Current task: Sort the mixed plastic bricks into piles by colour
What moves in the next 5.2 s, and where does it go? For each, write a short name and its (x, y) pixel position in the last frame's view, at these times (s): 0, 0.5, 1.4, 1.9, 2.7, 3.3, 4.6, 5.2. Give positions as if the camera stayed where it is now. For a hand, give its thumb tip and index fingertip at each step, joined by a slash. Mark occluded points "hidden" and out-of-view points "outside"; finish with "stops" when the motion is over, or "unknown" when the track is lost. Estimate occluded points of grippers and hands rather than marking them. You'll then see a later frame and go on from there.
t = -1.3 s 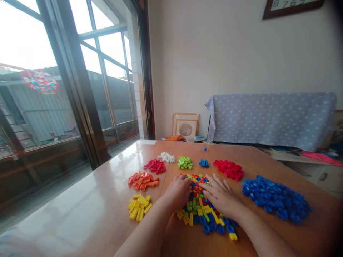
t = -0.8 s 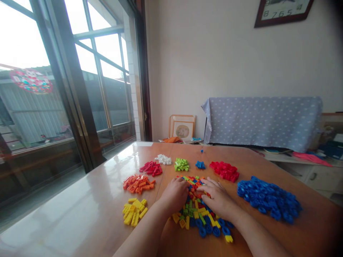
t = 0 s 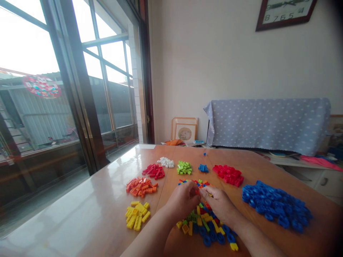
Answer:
left hand: (198, 199)/(199, 195) (165, 187)/(166, 185) (185, 184)/(175, 181) unknown
right hand: (201, 190)/(200, 198) (203, 191)/(201, 195) (204, 190)/(203, 193) (207, 188)/(205, 190) (211, 195)/(206, 192) (205, 193)/(204, 192) (207, 192)/(203, 187) (210, 189)/(206, 186)

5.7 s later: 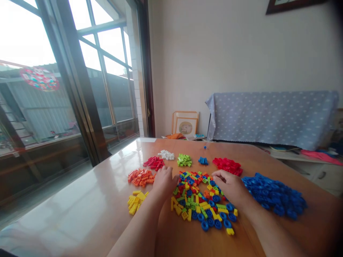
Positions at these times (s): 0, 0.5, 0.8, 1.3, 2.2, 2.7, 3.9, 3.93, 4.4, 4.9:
left hand: (178, 175)/(174, 171) (189, 182)/(189, 181) (192, 183)/(193, 182) (198, 189)/(199, 186) (190, 183)/(185, 185) (189, 184)/(180, 184) (185, 179)/(180, 174) (185, 178)/(181, 173) (187, 176)/(187, 178) (140, 191)/(141, 190)
right hand: (215, 178)/(212, 179) (212, 197)/(209, 195) (208, 191)/(208, 194) (200, 185)/(197, 188) (205, 181)/(204, 184) (205, 182)/(204, 186) (206, 181)/(204, 184) (206, 181)/(205, 183) (208, 181)/(207, 186) (209, 181)/(209, 186)

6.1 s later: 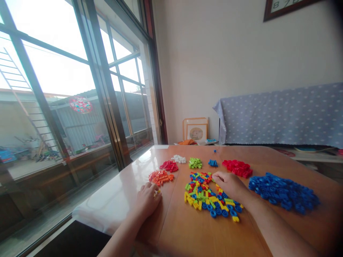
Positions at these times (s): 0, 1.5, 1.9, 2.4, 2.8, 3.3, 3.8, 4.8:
bunch of yellow bricks: (156, 193) (147, 194) stops
left hand: (159, 193)/(158, 192) (167, 181)/(166, 178) (194, 179)/(195, 181) (206, 186)/(200, 177) (207, 189)/(204, 181) (201, 184)/(203, 183) (204, 187)/(206, 184) (199, 183)/(200, 183)
right hand: (215, 177)/(216, 183) (218, 173)/(217, 178) (228, 175)/(226, 177) (220, 184)/(218, 182) (219, 187)/(214, 186) (219, 185)/(216, 184) stops

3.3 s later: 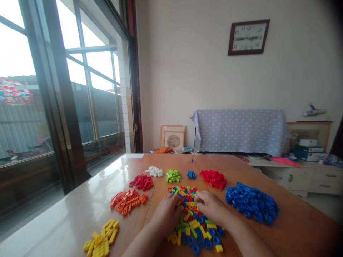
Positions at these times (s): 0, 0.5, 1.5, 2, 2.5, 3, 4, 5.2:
left hand: (181, 207)/(183, 205) (184, 210)/(187, 206) (178, 206)/(180, 206) (177, 205)/(178, 196) (186, 207)/(189, 196) (182, 200)/(181, 189) (173, 198)/(174, 194) (173, 201)/(175, 201)
right hand: (201, 206)/(196, 205) (199, 203)/(196, 203) (198, 205)/(196, 205) (196, 203)/(194, 204) (189, 203)/(188, 202) (235, 187)/(231, 187) (218, 198)/(216, 198) (222, 198)/(222, 199)

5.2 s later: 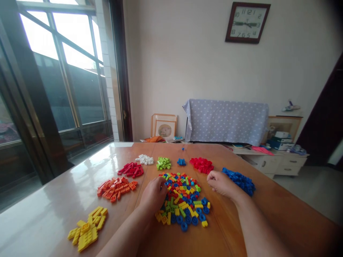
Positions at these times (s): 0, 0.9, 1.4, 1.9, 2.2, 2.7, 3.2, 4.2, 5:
left hand: (164, 187)/(166, 186) (164, 185)/(166, 185) (163, 186)/(165, 183) (163, 182)/(163, 181) (163, 182)/(164, 181) (167, 185)/(169, 185) (180, 185)/(183, 188) (177, 189)/(174, 188) (149, 184)/(151, 184)
right hand: (209, 182)/(209, 183) (211, 194)/(210, 193) (209, 199)/(208, 194) (209, 194)/(209, 191) (211, 195)/(208, 194) (205, 187)/(204, 187) (185, 191)/(183, 190) (178, 193)/(177, 192) (180, 190)/(177, 188)

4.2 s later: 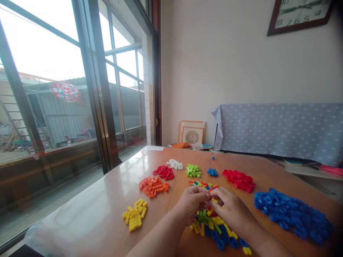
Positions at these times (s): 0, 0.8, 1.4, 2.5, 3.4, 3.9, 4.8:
left hand: (212, 197)/(207, 196) (181, 187)/(183, 188) (178, 181)/(179, 180) (186, 182)/(188, 181) (200, 196)/(204, 192) (202, 196)/(206, 195) (204, 196)/(206, 194)
right hand: (212, 202)/(210, 201) (214, 199)/(211, 197) (219, 195)/(216, 195) (225, 190)/(222, 191) (246, 211)/(248, 214) (236, 205)/(245, 212) (243, 203)/(241, 201)

